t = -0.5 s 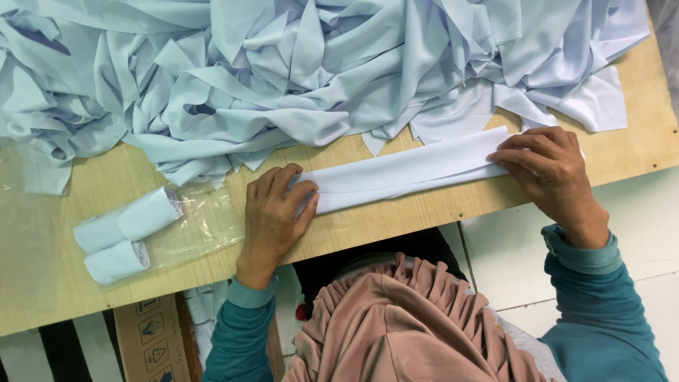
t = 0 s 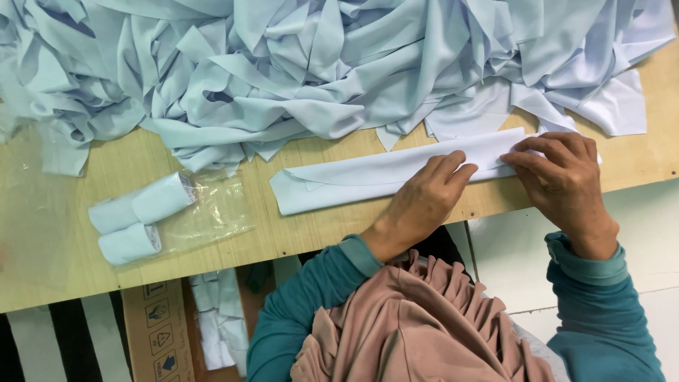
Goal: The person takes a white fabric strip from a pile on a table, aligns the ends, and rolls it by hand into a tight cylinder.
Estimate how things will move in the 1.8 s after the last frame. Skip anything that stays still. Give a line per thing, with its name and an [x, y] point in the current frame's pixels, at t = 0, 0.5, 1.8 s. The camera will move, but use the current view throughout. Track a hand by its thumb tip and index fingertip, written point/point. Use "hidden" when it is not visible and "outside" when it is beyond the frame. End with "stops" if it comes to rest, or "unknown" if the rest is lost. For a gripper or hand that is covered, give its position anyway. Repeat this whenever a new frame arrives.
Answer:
left hand: [446, 175]/[471, 168] [451, 169]/[475, 156] [472, 173]/[492, 158]
right hand: [512, 157]/[506, 157] [559, 156]/[551, 148] [514, 162]/[546, 141]

